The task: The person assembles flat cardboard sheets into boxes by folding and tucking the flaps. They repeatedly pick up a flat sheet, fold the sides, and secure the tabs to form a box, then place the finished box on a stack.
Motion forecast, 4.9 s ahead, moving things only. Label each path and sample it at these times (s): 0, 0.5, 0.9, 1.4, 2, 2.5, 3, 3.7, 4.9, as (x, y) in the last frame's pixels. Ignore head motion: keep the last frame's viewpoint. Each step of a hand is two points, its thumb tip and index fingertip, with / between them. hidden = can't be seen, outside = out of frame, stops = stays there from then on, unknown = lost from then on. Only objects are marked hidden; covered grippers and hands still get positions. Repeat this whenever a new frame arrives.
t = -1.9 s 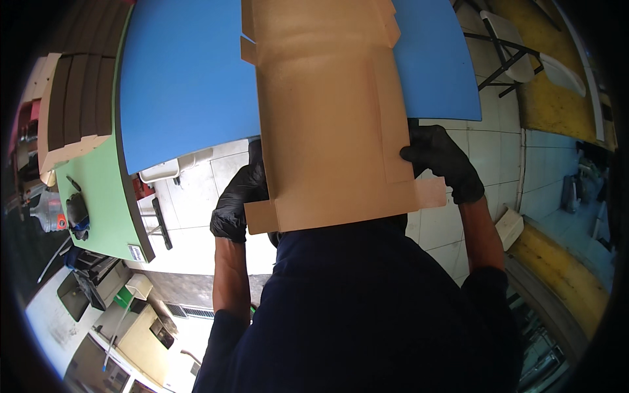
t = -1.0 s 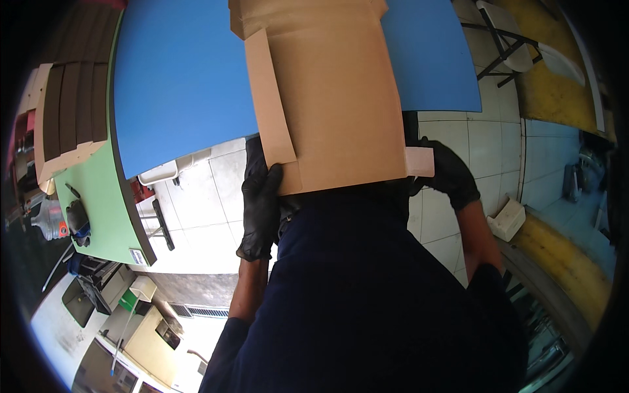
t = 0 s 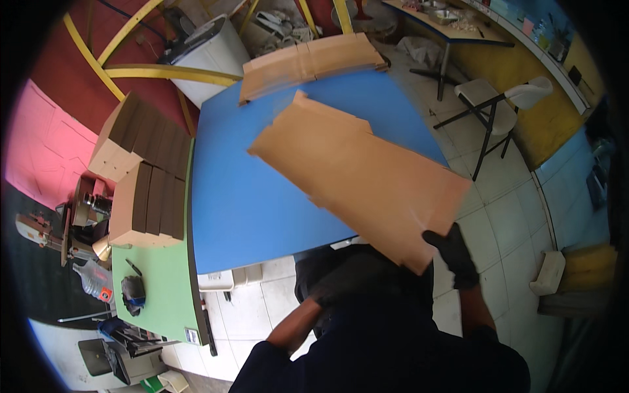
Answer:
brown cardboard pizza box: (352, 175) (473, 157) (429, 202) (391, 184) (358, 183) (361, 201) (368, 225) (364, 231) (319, 208)

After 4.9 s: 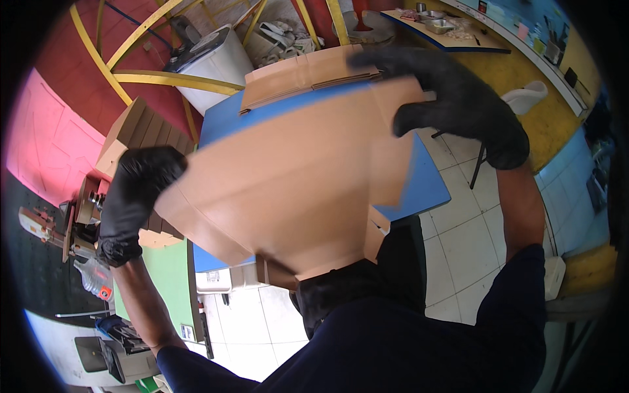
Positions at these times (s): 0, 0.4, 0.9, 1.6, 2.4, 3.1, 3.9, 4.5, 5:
brown cardboard pizza box: (300, 201) (294, 210) (286, 202) (312, 194) (315, 186) (334, 169) (328, 170) (332, 188) (319, 175)
left hand: (166, 167)/(167, 157) (180, 224)/(184, 220) (336, 234)/(331, 212) (387, 213)/(391, 196) (404, 202)/(401, 197) (406, 189)/(398, 193) (400, 194)/(395, 194) (345, 270)/(353, 261) (360, 253)/(355, 248)
right hand: (393, 109)/(374, 64) (415, 185)/(411, 148) (396, 227)/(389, 201) (406, 205)/(409, 181) (404, 211)/(418, 192) (399, 207)/(410, 201) (409, 213)/(412, 201) (404, 201)/(410, 179) (364, 225)/(365, 204)

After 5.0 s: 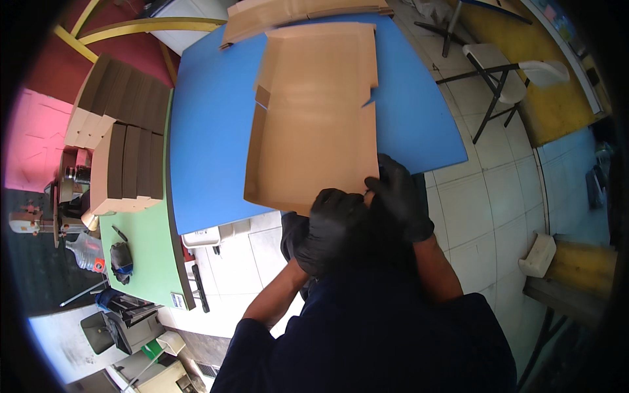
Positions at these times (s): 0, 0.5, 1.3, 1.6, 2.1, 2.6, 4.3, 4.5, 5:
brown cardboard pizza box: (316, 116) (313, 114) (312, 114) (311, 113) (312, 113) (309, 109) (286, 147) (286, 142) (297, 134)
left hand: (363, 213)/(358, 206) (342, 194)/(333, 195) (330, 181)/(326, 186) (329, 180)/(324, 187) (329, 180)/(325, 185) (336, 181)/(335, 180) (339, 192)/(344, 181) (343, 186)/(348, 171) (384, 155)/(393, 144)
right hand: (369, 178)/(370, 153) (355, 192)/(357, 170) (345, 190)/(346, 170) (346, 189)/(347, 169) (343, 188)/(346, 169) (348, 181)/(350, 161) (410, 164)/(401, 152) (406, 157)/(400, 142) (403, 163)/(410, 137)

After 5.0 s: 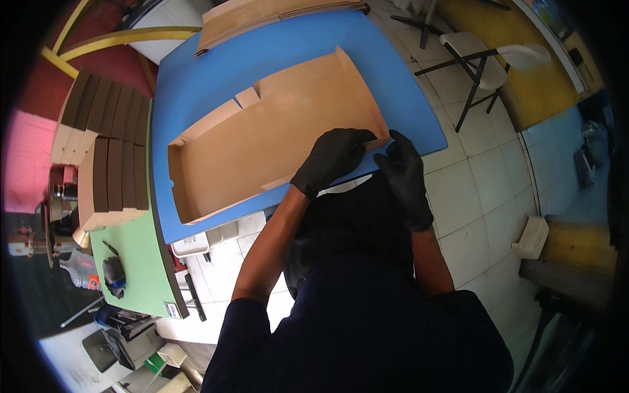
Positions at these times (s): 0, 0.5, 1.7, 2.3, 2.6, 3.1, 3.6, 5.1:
brown cardboard pizza box: (273, 135) (278, 132) (277, 130) (286, 142) (311, 123) (288, 107) (294, 100) (291, 96)
left hand: (361, 148)/(370, 137) (388, 145)/(376, 143) (383, 135)/(382, 138) (377, 179)/(384, 173) (344, 215)/(349, 205) (338, 189)/(333, 192) (325, 175)/(318, 178) (327, 178)/(321, 168)
right hand: (382, 155)/(387, 129) (382, 151)/(389, 138) (382, 141)/(387, 132) (418, 134)/(426, 121) (408, 146)/(414, 124) (357, 167)/(356, 151) (341, 174)/(339, 157) (326, 171)/(333, 143)

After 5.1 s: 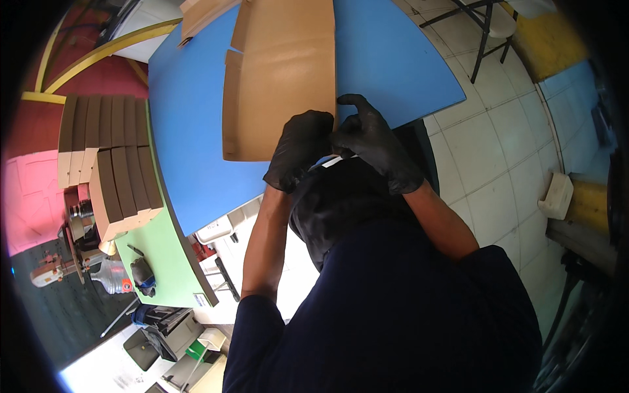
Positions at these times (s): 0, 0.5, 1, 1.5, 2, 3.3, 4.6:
brown cardboard pizza box: (283, 64) (326, 97) (328, 108) (332, 124) (331, 116) (334, 122) (284, 51)
left hand: (337, 145)/(329, 134) (285, 118)/(263, 107) (284, 119)/(270, 118) (270, 122)/(277, 127) (270, 114)/(276, 117) (272, 128)/(280, 141) (289, 75)/(280, 76)
right hand: (334, 138)/(339, 106) (381, 91)/(397, 65) (367, 86)/(377, 81) (365, 85)/(378, 85) (374, 63)/(370, 67) (386, 99)/(379, 87) (340, 49)/(346, 47)

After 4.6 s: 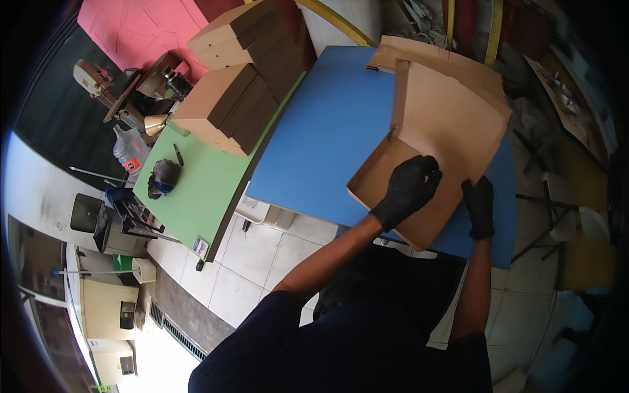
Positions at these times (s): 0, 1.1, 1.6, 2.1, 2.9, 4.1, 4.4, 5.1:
brown cardboard pizza box: (432, 147) (409, 149) (409, 150) (399, 150) (432, 163) (451, 161) (450, 163) (452, 165)
left hand: (433, 171)/(425, 165) (430, 178)/(432, 173) (435, 183)/(440, 178) (429, 180)/(428, 179) (400, 156)/(394, 155) (400, 170)/(397, 161) (401, 172)/(398, 165) (397, 167)/(396, 164)
right hand: (465, 179)/(467, 180) (450, 180)/(451, 175) (449, 177)/(452, 172) (453, 179)/(458, 177) (480, 191)/(483, 185) (404, 167)/(403, 167) (405, 172)/(405, 175) (404, 170)/(402, 167)

